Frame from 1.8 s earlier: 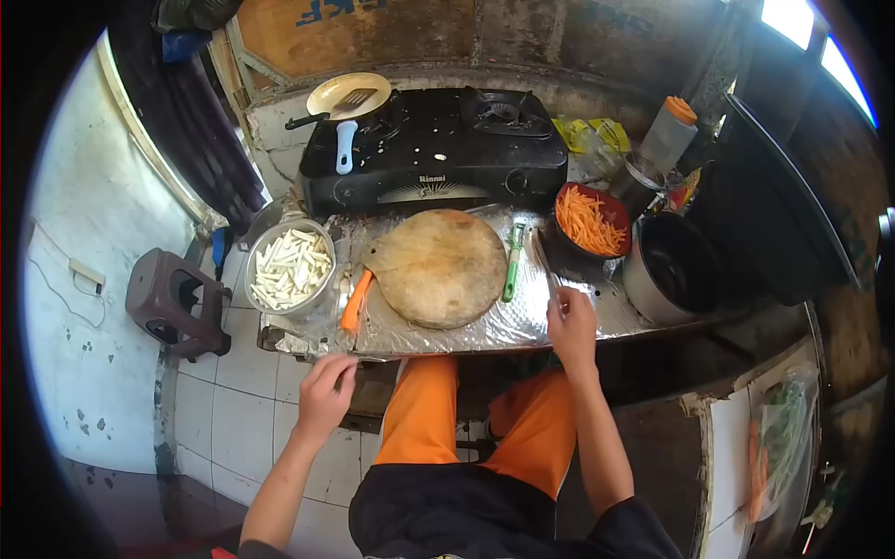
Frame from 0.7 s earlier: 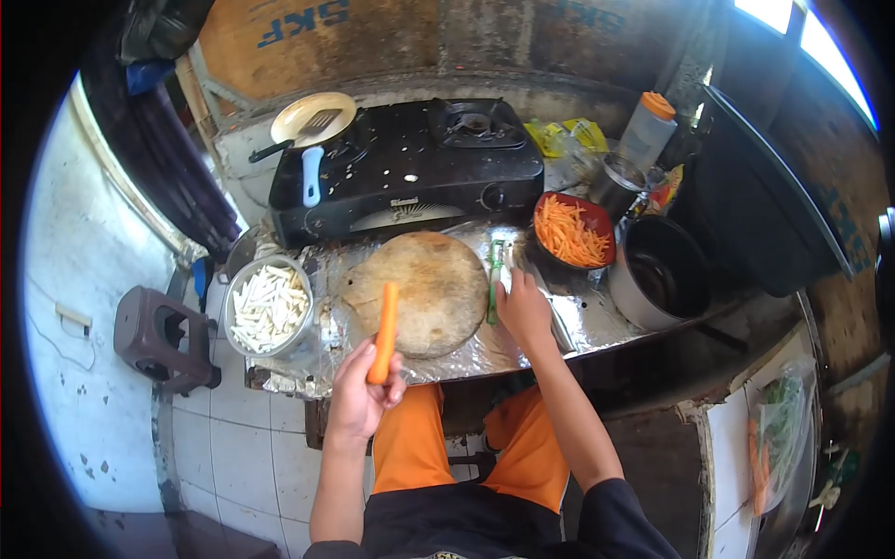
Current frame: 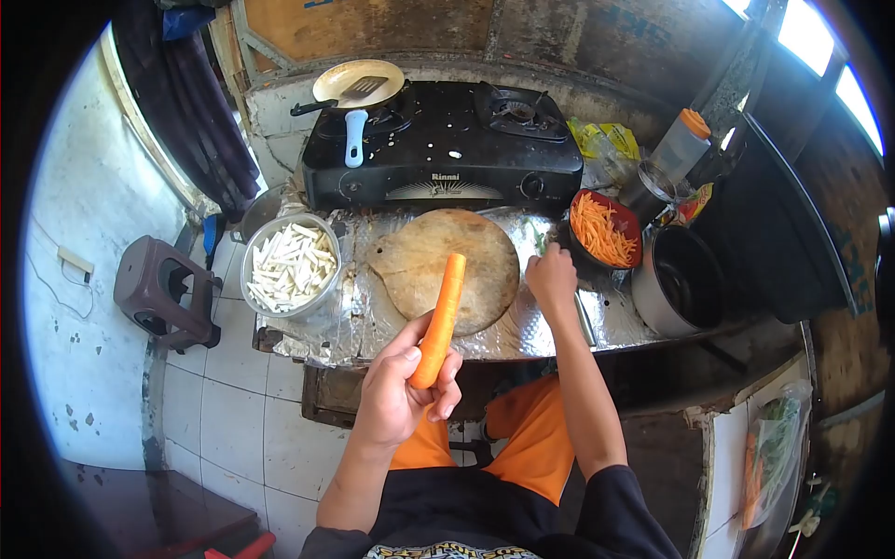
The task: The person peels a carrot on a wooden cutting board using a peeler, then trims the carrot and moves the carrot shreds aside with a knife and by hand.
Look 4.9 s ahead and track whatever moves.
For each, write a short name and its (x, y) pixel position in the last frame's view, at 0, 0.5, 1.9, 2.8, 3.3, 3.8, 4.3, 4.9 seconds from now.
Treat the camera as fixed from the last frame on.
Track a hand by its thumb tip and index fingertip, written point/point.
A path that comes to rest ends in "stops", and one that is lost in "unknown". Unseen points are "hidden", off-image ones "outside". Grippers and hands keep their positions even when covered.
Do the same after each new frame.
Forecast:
green vegetable peeler: (541, 247) (484, 316) (450, 334) (459, 315) (472, 296) (478, 284) (529, 273) (579, 316)
short carrot peel: hidden hidden hidden hidden (451, 290) (462, 283) (512, 264) (573, 303)
left hand: (411, 347)/(449, 312) (457, 338)/(449, 322) (436, 337)/(428, 328) (439, 331)/(430, 316) stops
right hand: (534, 263)/(544, 258) (486, 333)/(492, 329) (450, 343)/(466, 346) (462, 327)/(478, 333) (477, 306)/(491, 311) (481, 298)/(491, 305) (522, 280)/(530, 292) (579, 337)/(583, 320)

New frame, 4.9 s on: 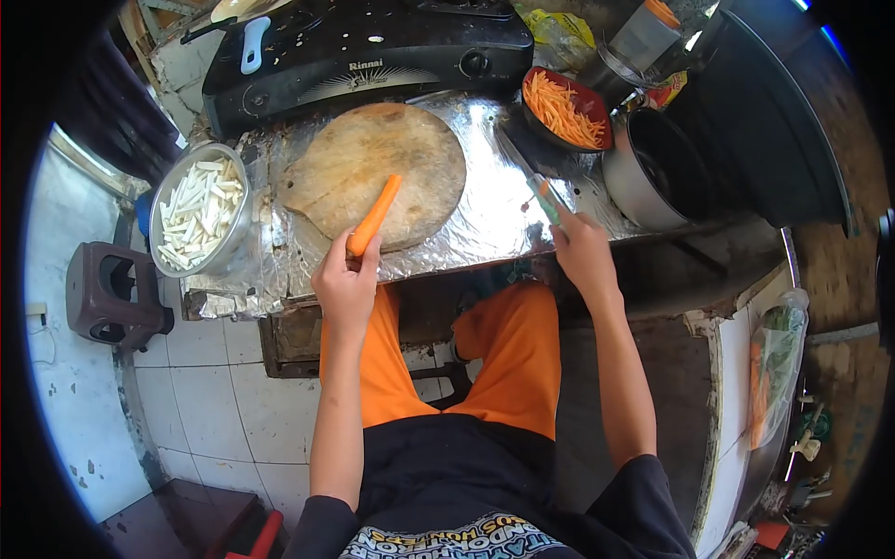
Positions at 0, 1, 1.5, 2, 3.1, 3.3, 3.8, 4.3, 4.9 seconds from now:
green vegetable peeler: (548, 207) (563, 247) (547, 264) (585, 268) (523, 292) (456, 250) (385, 227) (363, 227) (397, 186)
short carrot peel: (540, 191) (538, 204) (511, 219) (512, 247) hidden hidden hidden hidden hidden
left hand: (375, 239)/(360, 230) (379, 238)/(352, 219) (493, 233)/(493, 240) (499, 252)/(500, 258) (387, 267)/(375, 249) (360, 240)/(338, 216) stops
right hand: (551, 231)/(553, 211) (560, 219)/(543, 229) (552, 229)/(523, 255) (596, 240)/(563, 255) (517, 293)/(512, 307) (453, 263)/(461, 278) (390, 243)/(404, 243) (373, 241)/(389, 241) (405, 203)/(418, 202)

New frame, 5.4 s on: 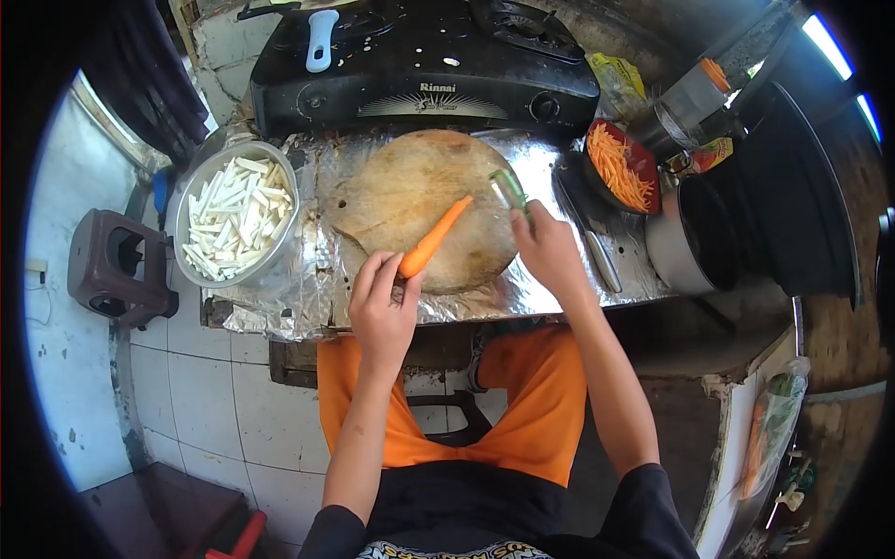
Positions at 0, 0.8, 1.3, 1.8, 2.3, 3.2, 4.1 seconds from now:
green vegetable peeler: (517, 200) (571, 219) (615, 322) (538, 296) (422, 269) (473, 203) (585, 221)
long carrot peel strip: hidden hidden hidden hidden hidden (434, 224) (552, 223)
right hand: (512, 214)/(524, 224) (539, 229)/(538, 229) (600, 325)/(600, 324) (537, 313)/(546, 318) (425, 285)/(449, 291) (477, 218)/(495, 222) (583, 231)/(592, 233)

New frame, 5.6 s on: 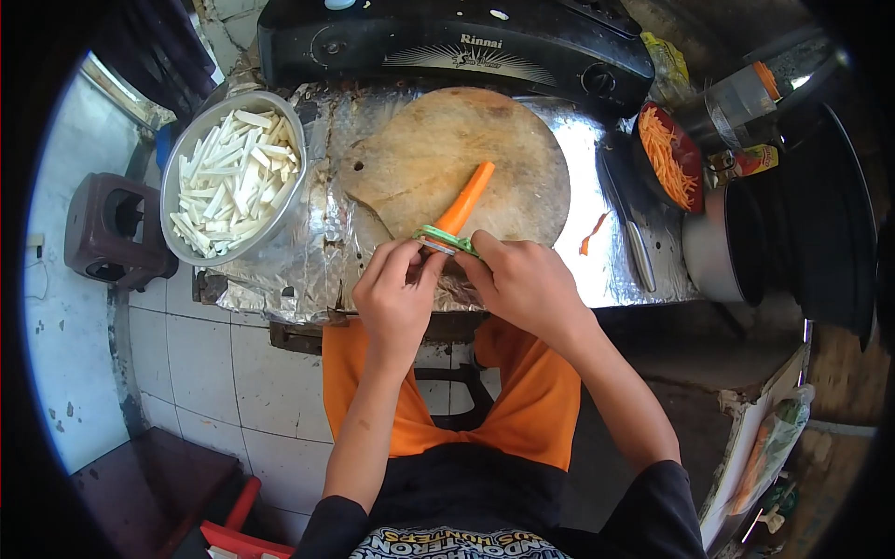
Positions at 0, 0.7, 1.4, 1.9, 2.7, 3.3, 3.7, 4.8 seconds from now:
green vegetable peeler: (463, 245) (507, 192) (529, 207) (464, 233) (454, 237) (497, 198) (522, 175) (524, 186)
left hand: (437, 255)/(421, 244) (444, 255)/(427, 233) (447, 254)/(428, 242) (439, 254)/(426, 235) (428, 250)/(419, 232) (440, 244)/(424, 225) stops
right hand: (461, 259)/(489, 262) (487, 214)/(508, 208) (521, 219)/(536, 218) (471, 249)/(495, 252) (458, 255)/(485, 254) (500, 215)/(521, 226) (524, 191)/(539, 204) (512, 200)/(523, 189)

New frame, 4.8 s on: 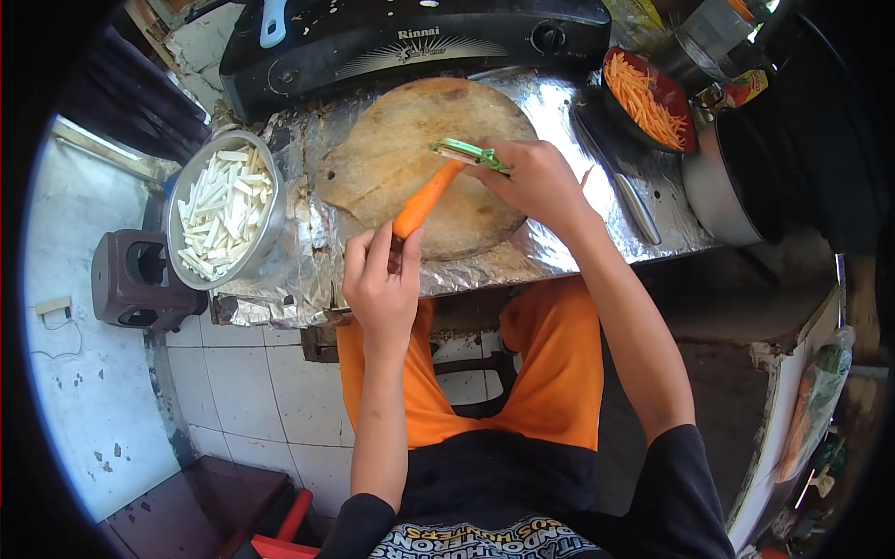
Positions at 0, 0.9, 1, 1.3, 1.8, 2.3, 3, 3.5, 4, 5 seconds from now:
green vegetable peeler: (484, 158) (652, 285) (656, 285) (532, 234) (406, 222) (410, 208) (491, 164) (483, 147) (416, 204) (645, 264)
right hand: (474, 174)/(484, 161) (641, 287)/(641, 279) (642, 285)/(643, 281) (527, 255)/(546, 260) (414, 237)/(435, 235) (422, 225)/(438, 222) (490, 169)/(502, 176) (489, 162)/(505, 170) (426, 219)/(446, 222) (619, 265)/(614, 267)

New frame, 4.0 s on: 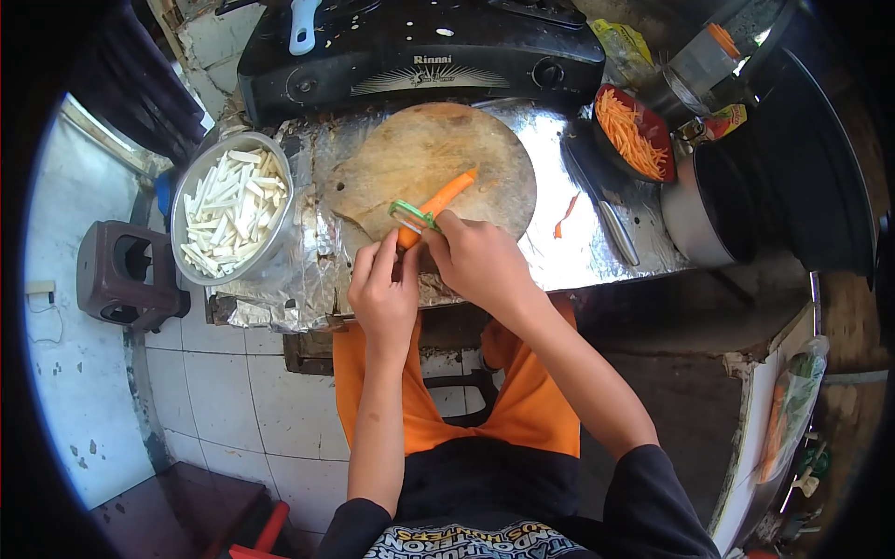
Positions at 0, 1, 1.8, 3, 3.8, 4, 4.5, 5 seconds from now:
green vegetable peeler: (424, 219) (625, 281) (558, 218) (635, 256) (598, 270) (650, 311) (444, 220) (422, 233)
right hand: (433, 234)/(450, 238) (602, 282)/(597, 284) (565, 232)/(557, 216) (608, 261)/(606, 251) (570, 284)/(569, 285) (628, 320)/(630, 312) (450, 239)/(470, 243) (433, 245)/(455, 241)

